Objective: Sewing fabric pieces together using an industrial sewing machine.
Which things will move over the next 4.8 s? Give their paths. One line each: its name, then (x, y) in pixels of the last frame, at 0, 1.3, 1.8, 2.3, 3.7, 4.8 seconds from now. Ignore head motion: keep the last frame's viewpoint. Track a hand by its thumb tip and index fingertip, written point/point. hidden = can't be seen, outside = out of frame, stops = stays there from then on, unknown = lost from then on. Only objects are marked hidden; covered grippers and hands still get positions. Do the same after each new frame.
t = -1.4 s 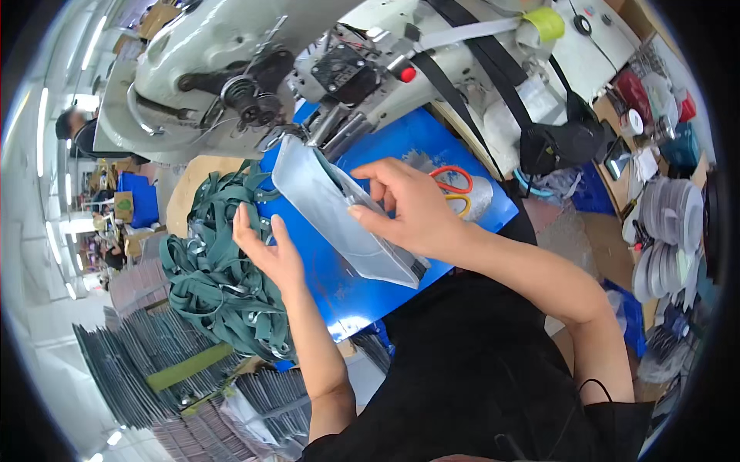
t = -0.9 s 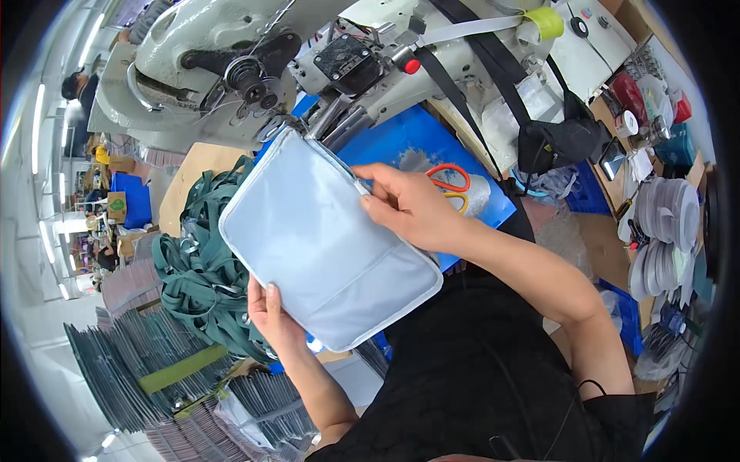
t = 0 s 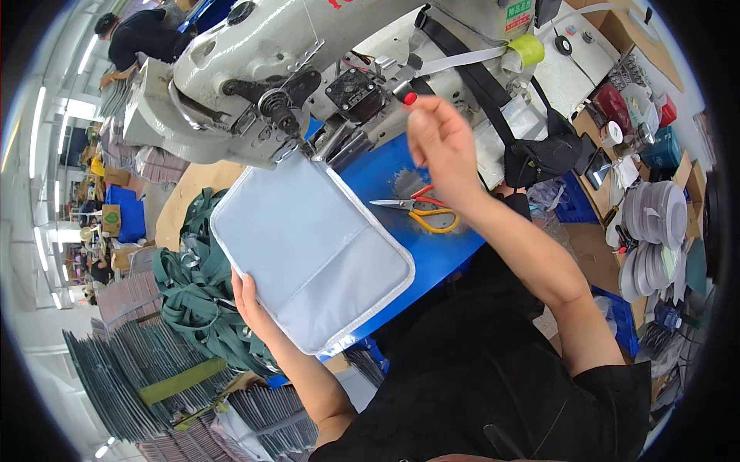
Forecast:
light gray fabric pouch with bound edges: (310, 252) (249, 240) (239, 241) (286, 263) (214, 146) (214, 146)
scissors with red and yellow handles: (419, 207) (419, 207) (419, 207) (405, 216) (461, 245) (422, 205)
left hand: (245, 277)/(243, 255) (250, 239)/(225, 218) (252, 229)/(231, 206) (293, 285)/(277, 271) (179, 172)/(181, 168) (62, 360)/(56, 348)
right hand: (412, 116)/(405, 111) (353, 177)/(341, 171) unknown

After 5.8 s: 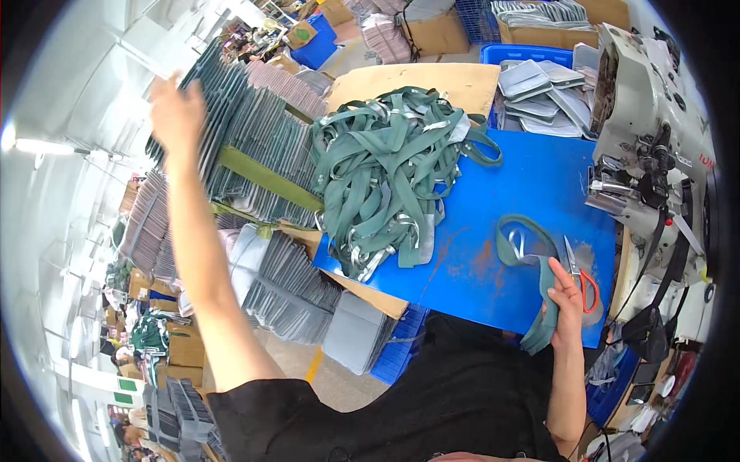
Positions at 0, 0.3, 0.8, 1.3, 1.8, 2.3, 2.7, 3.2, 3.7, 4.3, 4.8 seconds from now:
green zipper strip loop: (538, 277) (540, 281) (565, 223) (548, 238) (539, 234) (541, 235) (549, 228) hidden hidden hidden hidden
gray and green panel with mesh pocket: hidden (184, 85) (537, 271) (533, 291) (525, 287) (522, 287) (530, 279) (529, 238) (522, 236) (521, 218) (547, 208)
left hand: (195, 82)/(177, 73) (172, 104)/(165, 93) (541, 317)/(564, 289) (514, 233)/(513, 222) (506, 223)/(501, 212) (503, 221)/(499, 214) (519, 204)/(513, 194) (552, 159)/(563, 143) (529, 132)/(545, 115) (528, 109)/(543, 98) (546, 220)/(568, 184)
right hand: (549, 293)/(550, 261) (547, 282)/(554, 257) (542, 262)/(536, 256) (547, 286)/(559, 293) (547, 284)/(546, 269) (543, 290)/(545, 285) (546, 278)/(546, 279) (571, 227)/(564, 220) (578, 211)/(568, 205) (586, 201)/(576, 194) (589, 200)/(579, 192)

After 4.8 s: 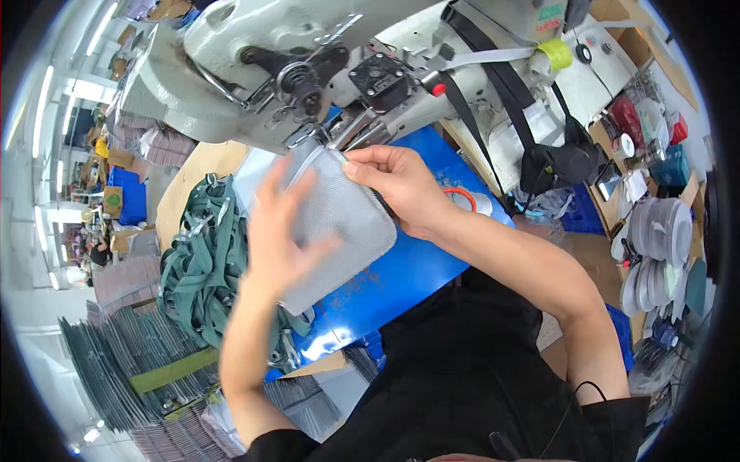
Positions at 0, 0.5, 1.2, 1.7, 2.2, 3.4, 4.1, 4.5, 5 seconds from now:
green zipper strip loop: hidden (392, 245) (348, 192) (343, 176) (359, 203) (350, 200) (372, 214) (401, 261) (387, 264)
gray and green panel with mesh pocket: (318, 219) (298, 213) (242, 175) (289, 214) (329, 217) (251, 213) (355, 229) (338, 251) (304, 221)
left hand: (332, 225)/(314, 178) (310, 275)/(348, 230) (275, 205)/(303, 173) (334, 205)/(324, 165) (351, 276)/(352, 236) (297, 213)/(309, 176) (391, 264)/(344, 217) (343, 331)/(381, 298) (303, 296)/(356, 254)
right hand: (347, 166)/(336, 165) (367, 219)/(352, 199) (337, 180)/(332, 171) (337, 182)/(328, 172) (363, 213)/(345, 189) (339, 185)/(331, 174) (367, 216)/(349, 191) (407, 271)/(389, 244) (388, 245)/(368, 219)

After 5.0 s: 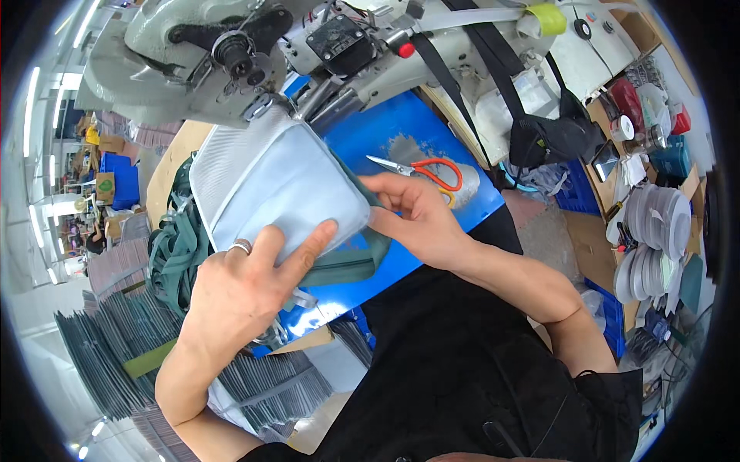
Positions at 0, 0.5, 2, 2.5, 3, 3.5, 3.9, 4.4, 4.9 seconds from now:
green zipper strip loop: (364, 237) (322, 196) (332, 191) (333, 191) (353, 191) (324, 162) (307, 165) (317, 168) (310, 141)
gray and green panel with mesh pocket: (277, 191) (256, 156) (303, 177) (309, 192) (305, 180) (291, 168) (290, 158) (279, 193) (288, 202)
left hand: (276, 269)/(330, 225) (235, 195)/(278, 157) (323, 239)/(300, 200) (303, 227)/(291, 196) (323, 237)/(344, 189) (293, 181)/(309, 136) (291, 177)/(274, 146) (267, 179)/(290, 142) (279, 169)/(286, 132)
right hand: (366, 216)/(347, 188) (320, 156)/(309, 143) (368, 224)/(360, 207) (346, 180)/(349, 158) (364, 213)/(352, 198) (323, 165)/(312, 153) (306, 149)/(298, 138) (314, 160)/(307, 146) (308, 140)/(309, 140)

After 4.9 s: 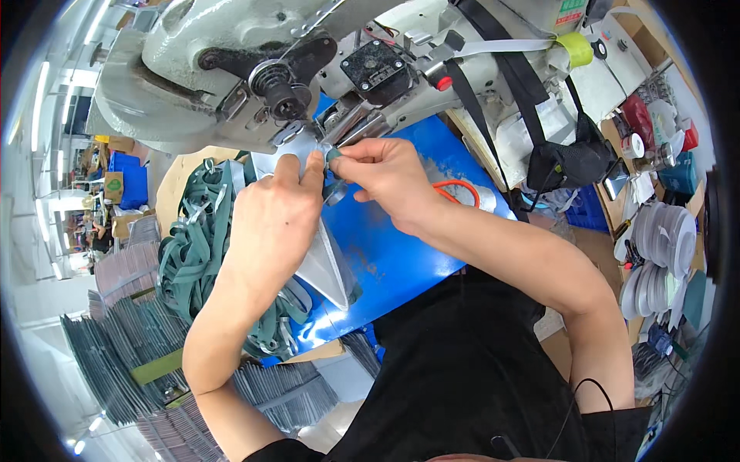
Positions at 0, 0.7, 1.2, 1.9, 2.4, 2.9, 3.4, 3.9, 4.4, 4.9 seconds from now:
gray and green panel with mesh pocket: (310, 225) (333, 229) (379, 230) (365, 245) (338, 224) (333, 227) (322, 236) (288, 195) (307, 171) (284, 223)
left hand: (302, 192)/(309, 154) (323, 192)/(317, 152) (344, 171)/(332, 159) (335, 192)/(337, 156) (288, 238)/(257, 214) (266, 216)/(261, 231) (259, 213)/(251, 223) (231, 170)/(226, 174) (244, 193)/(257, 181) (270, 255)/(265, 242)
right hand: (331, 162)/(331, 162) (333, 162)/(332, 158) (350, 164)/(339, 163) (348, 177)/(333, 172) (363, 149)/(353, 158) (378, 183)/(375, 175) (362, 192)/(340, 189) (370, 160)/(357, 152) unknown

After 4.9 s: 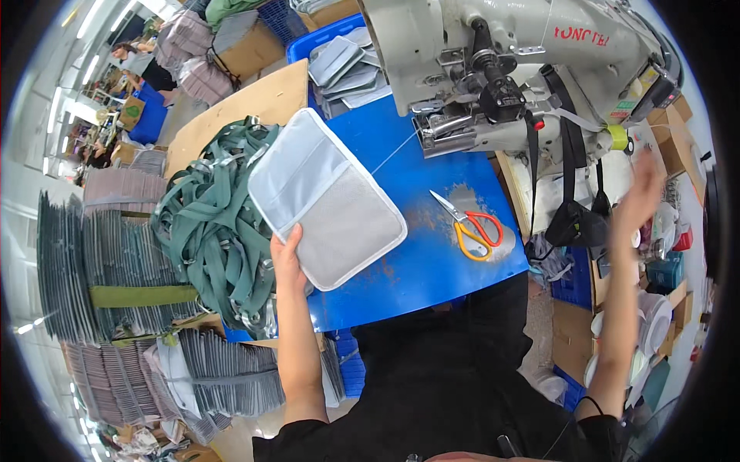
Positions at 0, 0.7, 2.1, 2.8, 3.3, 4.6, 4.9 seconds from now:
scissors with red and yellow handles: (467, 225) (435, 226) (472, 223) stops
green zipper strip loop: hidden hidden (394, 237) (388, 230) (389, 226) (381, 250) (389, 248)
gray and green panel with mesh pocket: (326, 199) (321, 202) (398, 275) (403, 281) (408, 277) (388, 274) (389, 265)
plain gray fabric panel: hidden hidden (323, 363) (323, 363) (300, 371) (405, 350) (407, 334)
left hand: (301, 223)/(297, 210) (283, 232)/(278, 216) (361, 336)/(364, 313) (340, 241)/(337, 239) (313, 361)/(295, 356) (344, 306)/(344, 317) (345, 286)/(343, 294)
right hand: (618, 164)/(624, 149) (425, 253)/(436, 208) (403, 319)/(394, 300) (413, 225)/(421, 219) (419, 222)/(429, 214) (430, 298)/(430, 296) (416, 286)/(431, 286)

